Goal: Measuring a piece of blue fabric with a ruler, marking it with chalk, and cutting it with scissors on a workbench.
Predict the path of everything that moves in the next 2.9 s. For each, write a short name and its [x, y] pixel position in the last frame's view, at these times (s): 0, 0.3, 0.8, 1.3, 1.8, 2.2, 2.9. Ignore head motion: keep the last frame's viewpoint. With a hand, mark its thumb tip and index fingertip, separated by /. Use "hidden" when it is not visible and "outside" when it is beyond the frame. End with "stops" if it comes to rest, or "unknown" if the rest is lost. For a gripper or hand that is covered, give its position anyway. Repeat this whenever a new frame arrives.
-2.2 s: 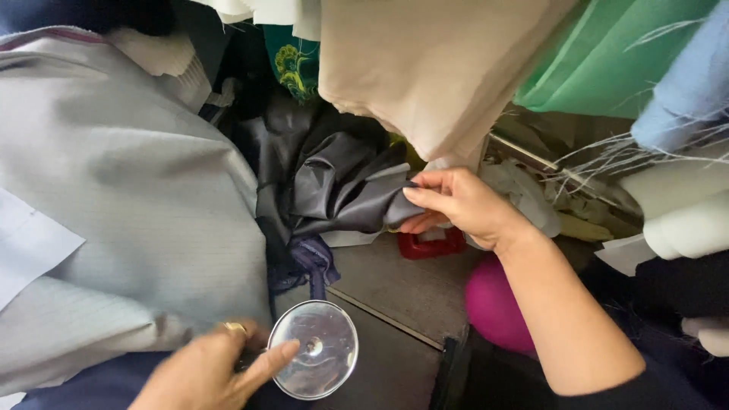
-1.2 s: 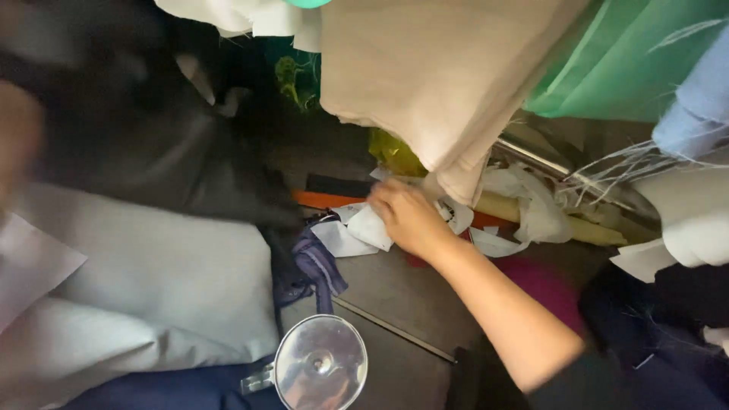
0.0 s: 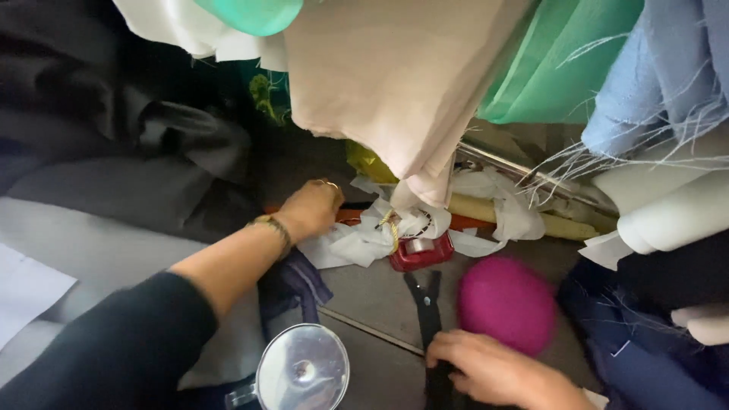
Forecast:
white interfacing scrap: [355, 240] [355, 240] [355, 240] [367, 253] [376, 297] stops
black cord: [353, 206] [351, 209] [360, 210] [331, 189] [332, 216] [348, 233] hidden
orange wooden hanger: [370, 218] [370, 218] [370, 218] [451, 223] [361, 264] stops
red tape dispenser: [421, 251] [421, 251] [421, 251] [417, 256] [449, 266] [449, 265] [451, 259]
black zipper: [427, 313] [429, 308] [452, 329] [452, 329] [452, 329] [452, 329] hidden
left hand: [324, 207]/[333, 213] [343, 210]/[338, 210] [360, 198]/[361, 200] [325, 264]/[351, 234] [351, 233]/[339, 236] [342, 229]/[327, 215] [125, 270]/[124, 266]
right hand: [456, 375]/[431, 364] [430, 363]/[417, 358] [434, 276]/[419, 266] [406, 273]/[406, 261] [433, 302]/[436, 283] [433, 299]/[434, 286] [373, 249]/[357, 241]

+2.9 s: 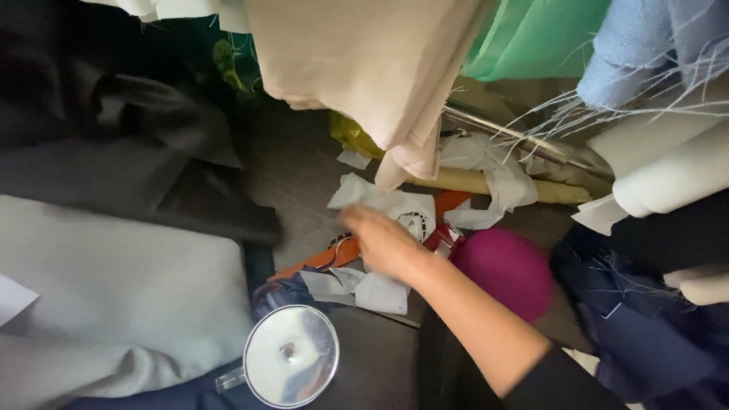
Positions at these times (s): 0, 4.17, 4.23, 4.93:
clear jug with silver lid: [290, 355] hidden [317, 334] [295, 205]
white interfacing scrap: [364, 285] [516, 239] [526, 248] [700, 383]
right hand: [361, 235]/[345, 227] [566, 257]/[560, 255] [572, 275]/[564, 275] outside

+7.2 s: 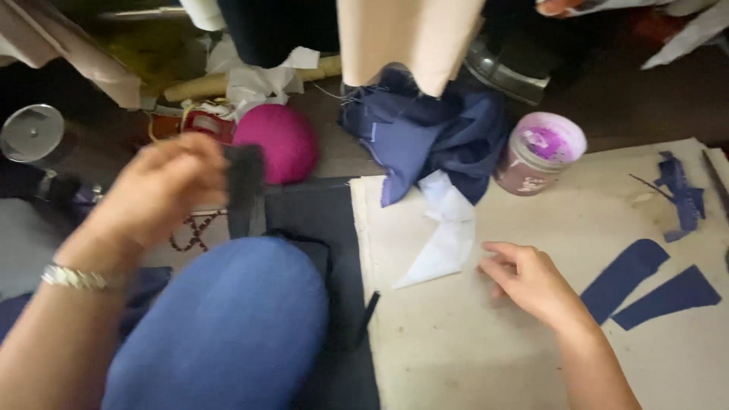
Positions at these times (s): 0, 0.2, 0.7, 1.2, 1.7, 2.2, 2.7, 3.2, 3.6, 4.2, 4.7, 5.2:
black fabric strip: [244, 177] [459, 275] [644, 359] [671, 348] [675, 337] [587, 346] [615, 360] [599, 365] [580, 357] [571, 356] [556, 355] [558, 368]
blue fabric piece with rounded end: [624, 279] [624, 279] [624, 279] [649, 266] [614, 246] stops
tapered blue fabric piece: [670, 297] [670, 297] [670, 297] [670, 297] [654, 306] [583, 317] stops
left hand: [209, 169]/[218, 162] [446, 252]/[441, 259] [516, 293]/[511, 259] [602, 264]/[591, 262] [606, 330]/[590, 321] [576, 349]/[569, 350] [567, 351]/[567, 353] [603, 371]/[591, 349] [550, 365]/[550, 370] [533, 368]/[534, 377] [507, 369]/[500, 372] [512, 396]/[497, 384]
right hand: [485, 263]/[480, 250] [520, 277]/[496, 267] [667, 355]/[664, 359] [696, 346]/[687, 343] [705, 334]/[696, 331] [605, 334]/[604, 343] [628, 344]/[613, 347] [628, 362]/[616, 369] [630, 355]/[632, 364] [626, 350]/[630, 364] [612, 353]/[621, 352] [617, 370]/[594, 349]

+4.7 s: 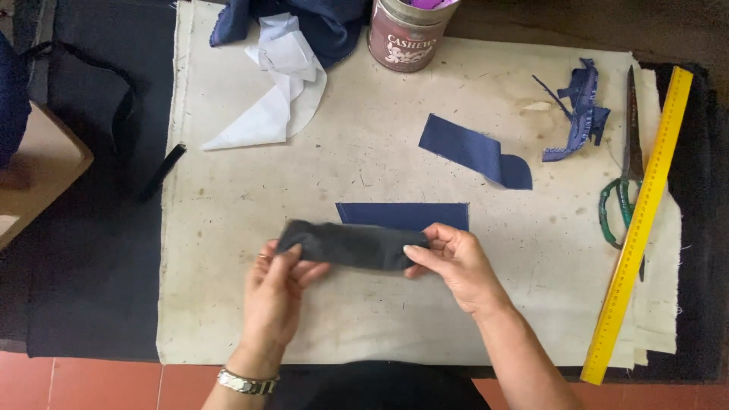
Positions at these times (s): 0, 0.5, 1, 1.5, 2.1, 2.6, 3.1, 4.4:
black fabric strip: [353, 246] [354, 260] [361, 268] [359, 266] [340, 268] [356, 249] [341, 258] [305, 261]
left hand: [297, 251]/[286, 252] [286, 276]/[283, 265] [299, 265]/[282, 256] [299, 266]/[291, 271] [357, 291]/[346, 239] [314, 265]/[325, 273] [297, 267]/[298, 273] [300, 250]/[301, 243]
right hand: [407, 251]/[416, 252] [407, 269]/[404, 251] [421, 275]/[422, 258] [448, 263]/[446, 263] [344, 262]/[326, 238] [408, 236]/[420, 215] [405, 257]/[403, 224] [324, 246]/[307, 241]

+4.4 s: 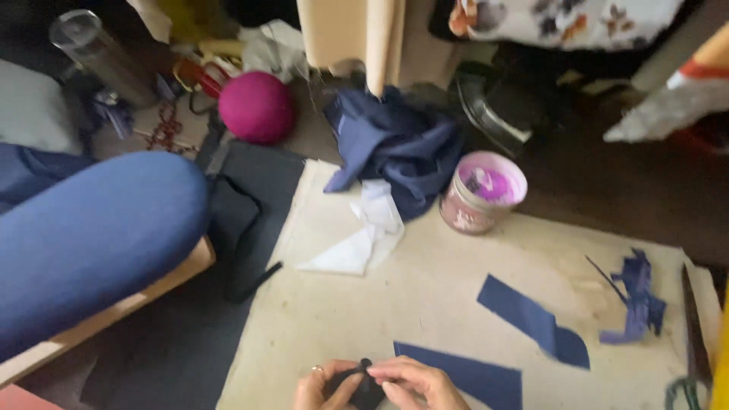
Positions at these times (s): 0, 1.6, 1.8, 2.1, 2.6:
white interfacing scrap: [364, 231] [364, 231] [364, 231] [372, 229] [401, 243]
black fabric strip: [359, 387] [275, 147] [277, 157] stops
left hand: [357, 375]/[358, 367] [311, 182]/[285, 144] [366, 260]/[347, 224] [360, 238]/[365, 236] [379, 271]/[386, 265]

